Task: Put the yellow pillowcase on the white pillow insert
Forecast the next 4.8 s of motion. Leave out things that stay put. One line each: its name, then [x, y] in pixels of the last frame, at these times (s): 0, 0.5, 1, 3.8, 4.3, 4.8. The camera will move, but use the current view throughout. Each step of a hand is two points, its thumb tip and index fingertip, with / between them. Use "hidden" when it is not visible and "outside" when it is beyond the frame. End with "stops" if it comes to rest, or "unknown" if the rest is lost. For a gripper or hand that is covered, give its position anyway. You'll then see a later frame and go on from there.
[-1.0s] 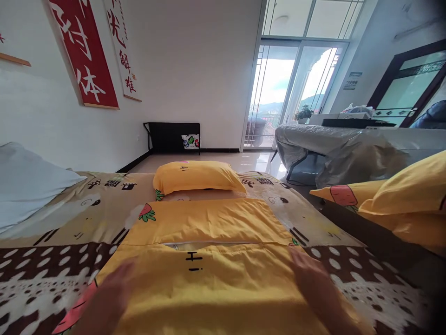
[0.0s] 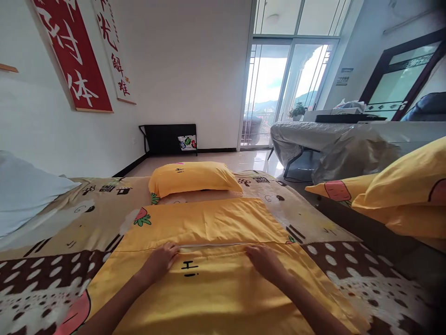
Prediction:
yellow pillowcase with carrot print: [210, 256] [207, 247] [206, 245] [206, 249] [206, 249] [205, 244]
right hand: [250, 251]/[247, 256] [238, 248]/[237, 251] [238, 248]/[237, 252] [327, 308]/[317, 291] [207, 228]/[208, 220] [249, 217]/[247, 209]

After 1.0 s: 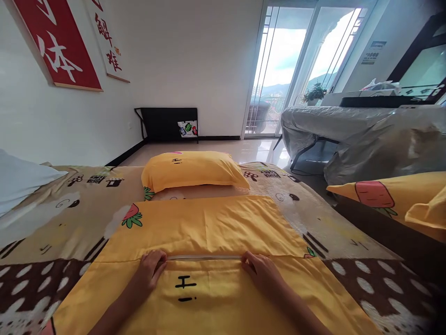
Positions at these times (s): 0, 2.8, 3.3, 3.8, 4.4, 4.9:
yellow pillowcase with carrot print: [206, 261] [206, 268] [206, 268] [205, 254] [202, 246] [203, 252]
right hand: [245, 262]/[242, 265] outside/[342, 320] [208, 234]/[209, 222] [257, 220]/[255, 210] [247, 207]/[250, 199] [258, 207]/[260, 198]

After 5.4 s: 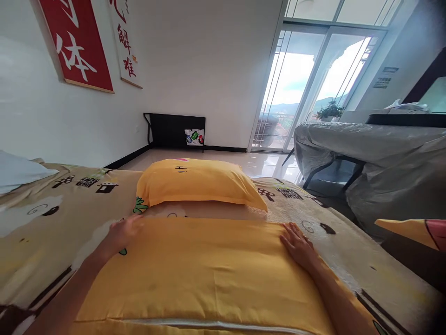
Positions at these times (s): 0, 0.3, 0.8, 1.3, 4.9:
left hand: [143, 226]/[144, 218] [212, 285]/[214, 258] [195, 265]/[199, 248] [146, 240]/[148, 223] outside
right hand: [282, 235]/[282, 224] [224, 278]/[216, 252] [233, 263]/[230, 243] [271, 238]/[270, 225] unknown

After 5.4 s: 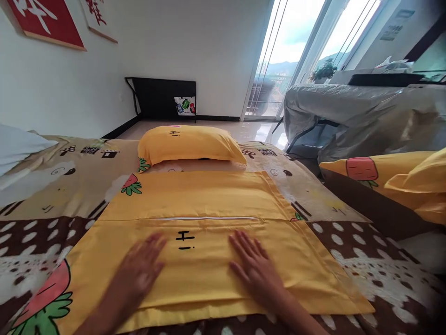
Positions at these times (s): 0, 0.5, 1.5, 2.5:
yellow pillowcase with carrot print: [201, 231] [201, 231] [203, 221] [212, 220]
right hand: [233, 262]/[231, 236] [256, 230]/[246, 219] [212, 230]/[206, 222] [201, 254]/[203, 252]

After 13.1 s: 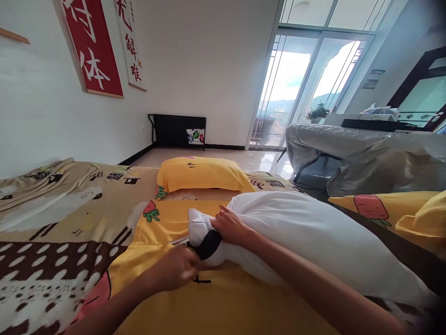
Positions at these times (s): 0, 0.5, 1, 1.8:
yellow pillowcase with carrot print: [213, 277] [211, 277] [209, 277] [226, 275]
white pillow insert: [303, 244] [302, 243] [302, 234] [293, 222]
right hand: [220, 225]/[218, 225] [223, 231]/[206, 214] [211, 226]/[207, 225] [205, 220]/[201, 217]

